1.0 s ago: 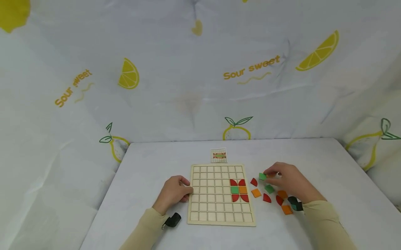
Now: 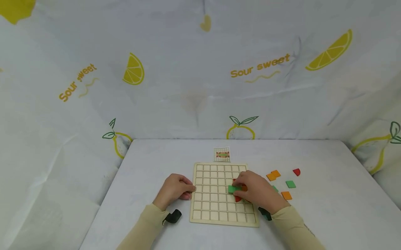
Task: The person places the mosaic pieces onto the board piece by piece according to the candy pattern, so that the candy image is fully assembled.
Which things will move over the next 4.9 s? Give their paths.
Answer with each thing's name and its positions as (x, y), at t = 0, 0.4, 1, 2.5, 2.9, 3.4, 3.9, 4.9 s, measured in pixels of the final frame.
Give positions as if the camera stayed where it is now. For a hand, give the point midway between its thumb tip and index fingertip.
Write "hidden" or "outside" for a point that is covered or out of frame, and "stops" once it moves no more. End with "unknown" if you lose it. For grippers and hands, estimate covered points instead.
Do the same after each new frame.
green square tile: (291, 184) (291, 184) (291, 184) (291, 184) (291, 184) (289, 182) (266, 181) (224, 187)
right hand: (239, 193) (237, 192) (238, 191) (298, 184) (299, 186) (296, 184) (272, 184) (230, 190)

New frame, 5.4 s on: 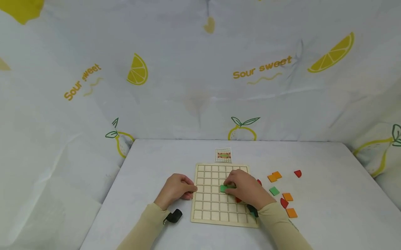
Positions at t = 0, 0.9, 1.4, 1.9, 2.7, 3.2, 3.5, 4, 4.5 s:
green square tile: (274, 191) (274, 191) (274, 191) (275, 191) (276, 189) (276, 188) (270, 187) (234, 184) (217, 188)
right hand: (230, 191) (267, 183) (279, 188) (282, 190) (283, 190) (283, 190) (275, 189) (241, 187) (222, 190)

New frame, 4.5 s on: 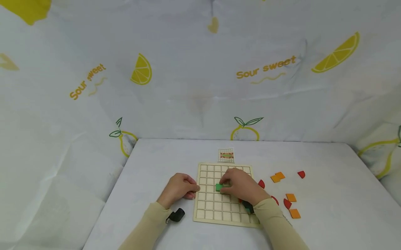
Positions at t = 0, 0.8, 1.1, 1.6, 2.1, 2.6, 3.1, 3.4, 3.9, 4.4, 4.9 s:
orange square tile: (279, 176) (279, 176) (279, 176) (279, 176) (281, 176) (282, 177) (282, 176) (279, 174) (250, 176) (237, 179) (234, 182)
right hand: (225, 190) (235, 181) (259, 175) (281, 175) (286, 178) (287, 179) (288, 179) (284, 177) (255, 178) (240, 182) (239, 184)

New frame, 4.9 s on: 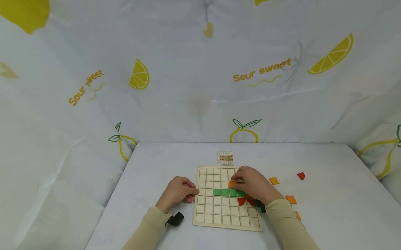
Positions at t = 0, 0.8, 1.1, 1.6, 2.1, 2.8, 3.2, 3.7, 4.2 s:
orange square tile: (291, 199) (291, 199) (291, 199) (291, 199) (291, 199) (292, 198) (276, 192) (250, 192) (238, 198)
right hand: (238, 186) (238, 187) (238, 187) (261, 184) (296, 200) (298, 199) (281, 195) (255, 195) (244, 203)

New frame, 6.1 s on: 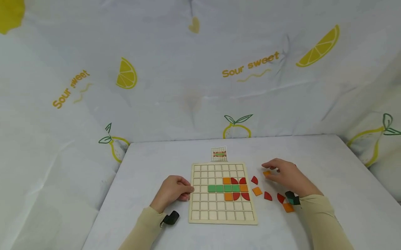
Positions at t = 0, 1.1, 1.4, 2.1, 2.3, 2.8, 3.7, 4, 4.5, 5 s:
orange square tile: (268, 174) (267, 174) (268, 175) (260, 175) (251, 175) (226, 176) (219, 180) stops
right hand: (269, 173) (273, 177) (275, 177) (266, 177) (256, 177) (232, 178) (224, 182) (224, 182) (230, 179) (269, 190)

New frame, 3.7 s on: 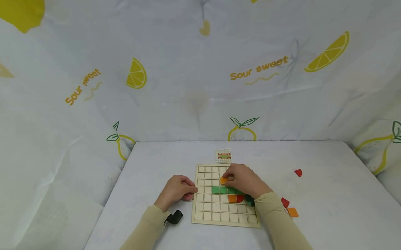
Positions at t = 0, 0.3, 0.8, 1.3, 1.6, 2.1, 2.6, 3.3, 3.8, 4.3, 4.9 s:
orange square tile: (293, 212) (293, 212) (293, 212) (293, 212) (293, 212) (293, 212) (292, 213) (252, 190) (227, 194) (224, 196) (223, 197)
right hand: (228, 183) (228, 183) (235, 180) (274, 193) (295, 208) (299, 215) (298, 215) (258, 193) (234, 197) (231, 200) (230, 201)

